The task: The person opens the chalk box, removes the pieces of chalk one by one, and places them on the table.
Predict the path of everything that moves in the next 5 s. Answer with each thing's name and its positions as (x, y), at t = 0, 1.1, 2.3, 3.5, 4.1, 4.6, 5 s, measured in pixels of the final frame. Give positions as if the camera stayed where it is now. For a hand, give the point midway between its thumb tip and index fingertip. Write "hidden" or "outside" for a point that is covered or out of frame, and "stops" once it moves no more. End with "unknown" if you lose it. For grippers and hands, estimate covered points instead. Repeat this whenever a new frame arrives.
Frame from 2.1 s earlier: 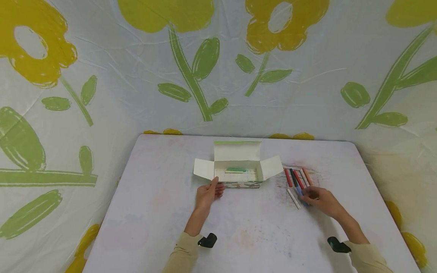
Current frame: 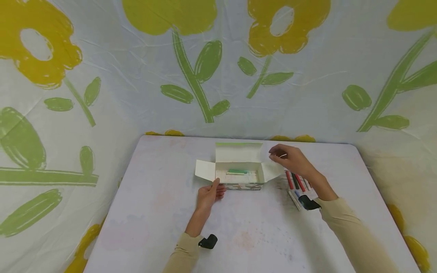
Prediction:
dark blue chalk stick: hidden hidden (233, 180) (269, 166) (291, 165) (303, 178) (312, 192)
right hand: (277, 155) (244, 177) (242, 181) (275, 164) (297, 163) (309, 175) (316, 188)

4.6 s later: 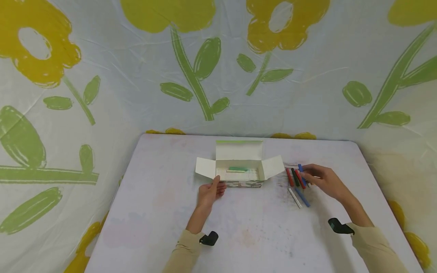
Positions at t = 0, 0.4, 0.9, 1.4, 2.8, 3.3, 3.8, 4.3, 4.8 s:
dark blue chalk stick: (302, 174) (311, 188) (312, 199) stops
right hand: (309, 172) (316, 185) (316, 198) (316, 187) (285, 153) (264, 160) (249, 171) (245, 173) (245, 173)

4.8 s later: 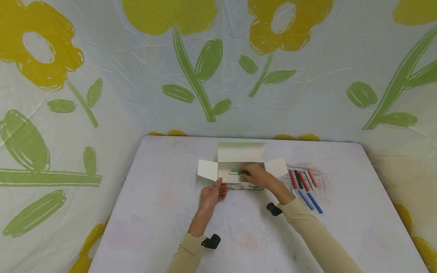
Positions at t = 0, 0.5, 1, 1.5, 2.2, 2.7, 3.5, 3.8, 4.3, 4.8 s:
pale yellow chalk stick: (236, 174) (236, 174) (236, 177) (239, 175) (244, 171) (260, 167) (291, 164) (301, 171) (314, 184) (320, 194)
right hand: (247, 175) (247, 175) (245, 175) (245, 176) (252, 174) (266, 168) (299, 165) (309, 173) (323, 184) (328, 194)

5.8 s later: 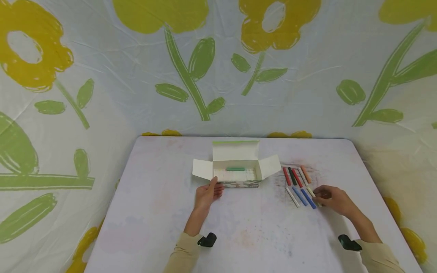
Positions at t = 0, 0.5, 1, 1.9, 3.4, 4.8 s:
right hand: (320, 197) (319, 184) (310, 166) (276, 154) (244, 173) (243, 172)

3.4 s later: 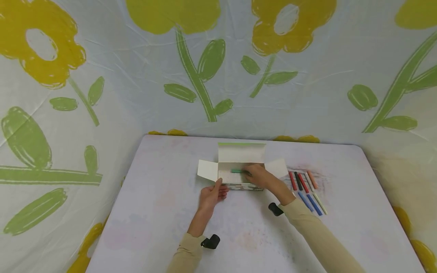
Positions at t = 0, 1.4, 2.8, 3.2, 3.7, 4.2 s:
light green chalk stick: (239, 171) (239, 173) (276, 161) (293, 162) (312, 174) (323, 184)
right hand: (250, 174) (249, 174) (283, 162) (301, 163) (319, 174) (329, 184)

